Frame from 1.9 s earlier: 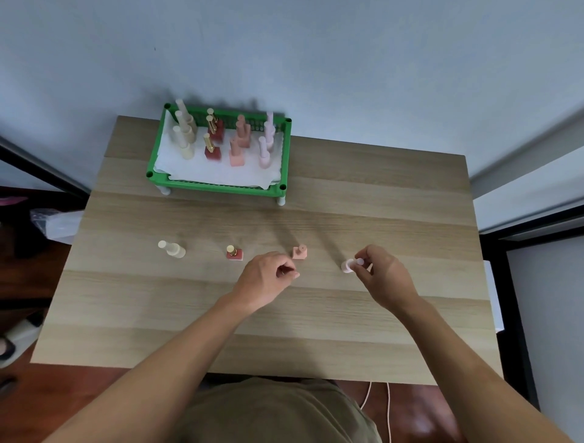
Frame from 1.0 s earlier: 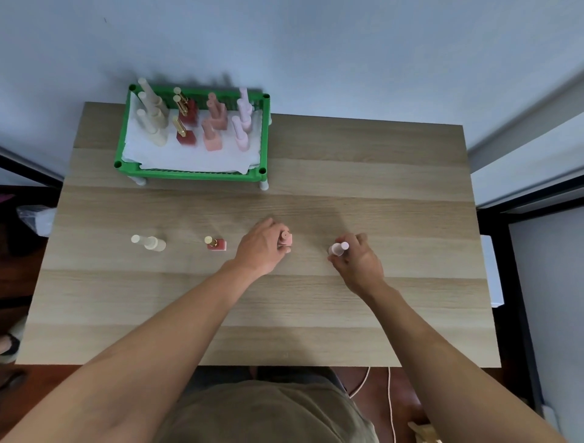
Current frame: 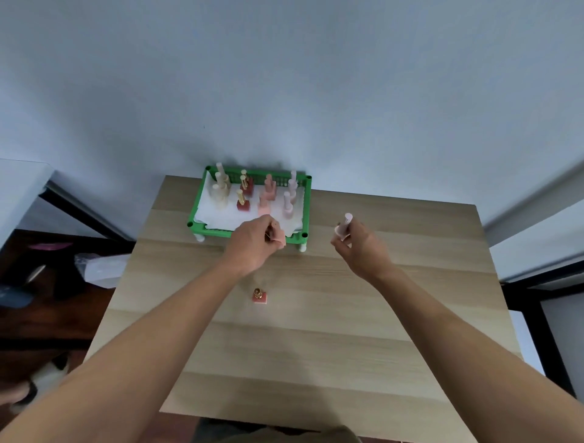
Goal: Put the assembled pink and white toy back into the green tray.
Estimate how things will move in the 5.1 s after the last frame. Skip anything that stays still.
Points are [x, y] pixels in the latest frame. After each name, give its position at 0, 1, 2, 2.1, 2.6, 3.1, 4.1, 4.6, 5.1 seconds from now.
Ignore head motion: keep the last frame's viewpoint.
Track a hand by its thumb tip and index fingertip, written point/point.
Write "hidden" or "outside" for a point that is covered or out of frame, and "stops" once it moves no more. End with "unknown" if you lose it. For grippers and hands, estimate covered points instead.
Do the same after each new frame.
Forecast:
peach-pink square nail polish bottle: [278, 239] [257, 212] [262, 213] [261, 212] [262, 212] [264, 212] [266, 210] stops
pale lilac round nail polish bottle: [343, 227] [294, 203] [289, 213] stops
left hand: [280, 243]/[276, 235] [257, 218]/[256, 214] [266, 223]/[255, 212] [265, 223]/[252, 211] [268, 221]/[258, 202] [267, 219]/[261, 204] [269, 222]/[263, 205] [271, 215]/[268, 194] [271, 214]/[268, 193]
right hand: [336, 236]/[341, 235] [288, 214]/[294, 212] [285, 223]/[295, 200] [286, 224]/[295, 199] [285, 225]/[290, 203] [284, 224]/[290, 203] [283, 224]/[290, 203] [284, 221]/[293, 199] [282, 221]/[292, 197]

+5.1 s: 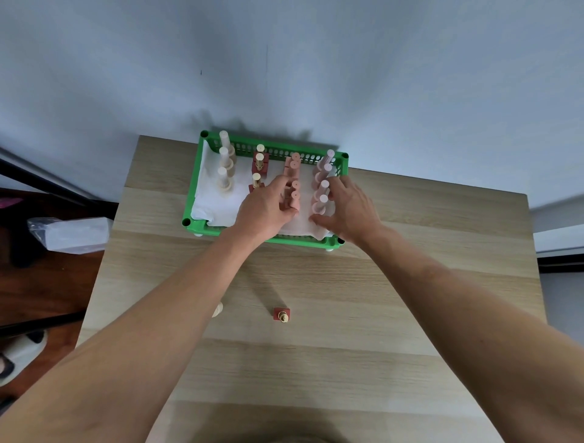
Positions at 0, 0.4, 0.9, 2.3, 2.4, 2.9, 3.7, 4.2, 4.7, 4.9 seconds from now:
peach-pink square nail polish bottle: [293, 201] [294, 200] [293, 197] [290, 195] [290, 194] [291, 192] stops
left hand: [297, 209]/[293, 179] [298, 207]/[293, 182] [296, 203]/[293, 180] [292, 205]/[284, 203] [292, 204]/[284, 204] [292, 200]/[284, 201] [292, 196]/[286, 201] [283, 202]/[277, 204] [206, 261]/[200, 273] [186, 297]/[198, 285]
right hand: [311, 219]/[324, 186] [312, 217]/[324, 186] [313, 214]/[326, 184] [312, 214]/[326, 187] [312, 215]/[326, 186] [313, 214]/[327, 186] [313, 214]/[328, 185] [323, 219]/[337, 191] [306, 285]/[305, 282] [310, 302]/[293, 284]

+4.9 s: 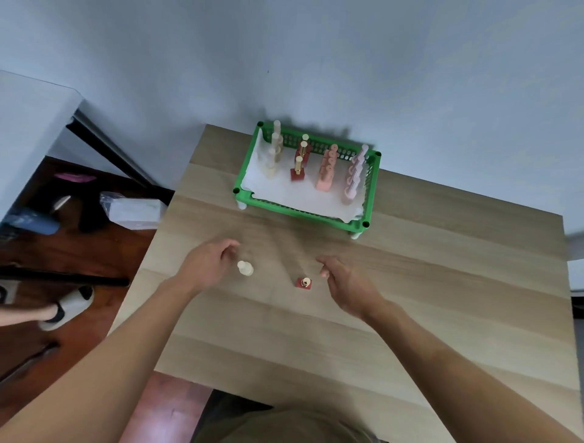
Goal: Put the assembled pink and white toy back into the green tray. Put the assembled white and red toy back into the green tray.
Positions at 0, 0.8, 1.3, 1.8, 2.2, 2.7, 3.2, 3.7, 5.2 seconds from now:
cream round nail polish bottle: [245, 268] [246, 273] [244, 255] [236, 200] [250, 164] [256, 163] [262, 171] [266, 171] [268, 172]
red nail polish bottle with gold cap: [304, 282] [307, 283] [330, 262] [337, 205] [327, 180] [306, 178] [295, 181] [296, 178] [296, 176]
left hand: [226, 253]/[236, 247] [254, 283]/[251, 271] [252, 267]/[239, 258] [249, 218]/[237, 207] [256, 184]/[253, 172] [258, 179]/[252, 169] [263, 183]/[258, 170] [268, 183]/[262, 168] [271, 176]/[270, 166]
right hand: [331, 275]/[318, 258] [303, 288]/[304, 282] [324, 271]/[329, 270] [331, 216]/[335, 214] [322, 194]/[329, 184] [301, 191]/[311, 178] [295, 189]/[301, 184] [297, 185]/[307, 173] [295, 182]/[303, 169]

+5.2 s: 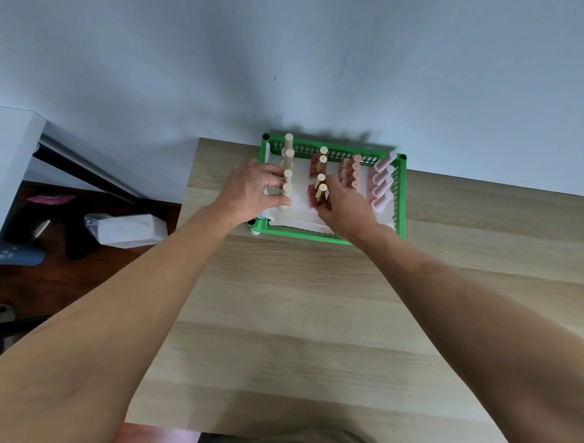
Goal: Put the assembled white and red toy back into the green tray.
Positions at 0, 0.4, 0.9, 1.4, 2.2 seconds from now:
left hand: [290, 201]/[286, 188] [290, 196]/[287, 184] [290, 198]/[286, 184] [289, 198]/[286, 183] [284, 199]/[277, 180]

